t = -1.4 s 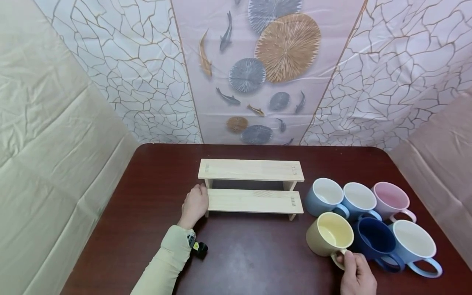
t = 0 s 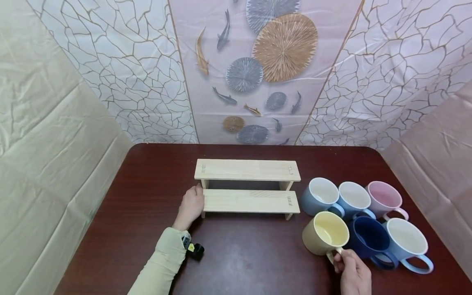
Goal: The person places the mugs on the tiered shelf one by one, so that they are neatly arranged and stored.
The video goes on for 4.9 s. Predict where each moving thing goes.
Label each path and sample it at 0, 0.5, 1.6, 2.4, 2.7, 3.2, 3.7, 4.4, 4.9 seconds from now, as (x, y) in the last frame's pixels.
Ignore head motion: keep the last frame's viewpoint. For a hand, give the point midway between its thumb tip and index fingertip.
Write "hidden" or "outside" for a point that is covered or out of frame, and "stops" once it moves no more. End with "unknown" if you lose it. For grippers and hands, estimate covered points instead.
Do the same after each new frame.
yellow mug: (326, 234) (325, 233) (309, 208) (259, 165) (244, 156) (229, 152) (218, 155) stops
right hand: (343, 253) (340, 252) (331, 230) (279, 183) (261, 170) (244, 163) (233, 164) (230, 166) (237, 165)

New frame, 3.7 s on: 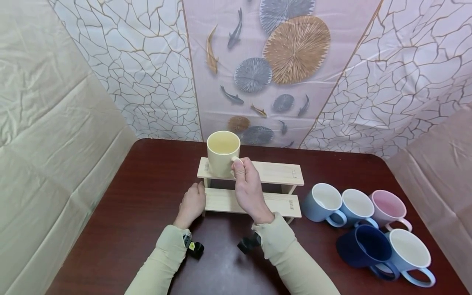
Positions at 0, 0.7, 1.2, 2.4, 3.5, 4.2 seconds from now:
right hand: (238, 165) (235, 167) (242, 166) (429, 253) (407, 262) (389, 260)

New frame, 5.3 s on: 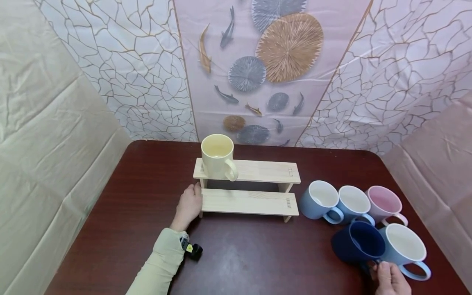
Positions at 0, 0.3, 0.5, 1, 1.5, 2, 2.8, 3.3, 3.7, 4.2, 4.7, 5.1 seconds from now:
dark blue mug: (358, 243) (354, 246) (352, 244) (330, 230) (300, 202) (280, 171) (256, 157) (252, 157) stops
right hand: (381, 261) (379, 262) (378, 261) (359, 244) (328, 214) (301, 182) (273, 165) (268, 164) (267, 164) (269, 166) (280, 169) (336, 188)

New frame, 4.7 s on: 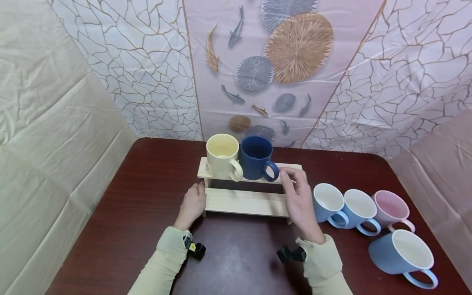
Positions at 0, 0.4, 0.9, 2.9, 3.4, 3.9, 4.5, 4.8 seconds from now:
light blue mug: (401, 252) (401, 252) (401, 252) hidden hidden (400, 211) (349, 177) (334, 165)
right hand: (285, 171) (343, 192) unknown

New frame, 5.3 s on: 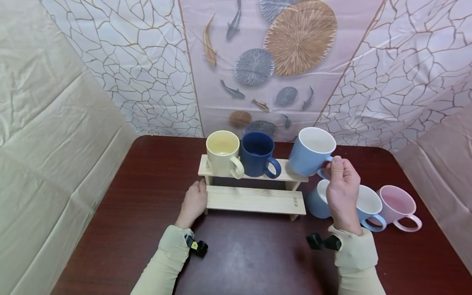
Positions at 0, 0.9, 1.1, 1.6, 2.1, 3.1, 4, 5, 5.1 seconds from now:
light blue mug: (312, 152) (290, 154) stops
right hand: (334, 162) (310, 163) (310, 164) (310, 165) (333, 169) (369, 209) (357, 211) (355, 215) (355, 216)

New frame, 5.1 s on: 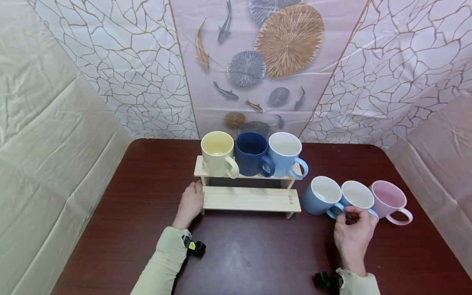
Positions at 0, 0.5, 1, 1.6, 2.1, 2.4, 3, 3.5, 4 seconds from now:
light blue mug: (322, 196) (321, 198) (320, 199) (320, 202) (324, 206) (335, 202) (308, 205) (258, 205) (224, 199)
right hand: (348, 211) (345, 212) (339, 210) (337, 212) (347, 214) (356, 216) (336, 218) (287, 217) (252, 208)

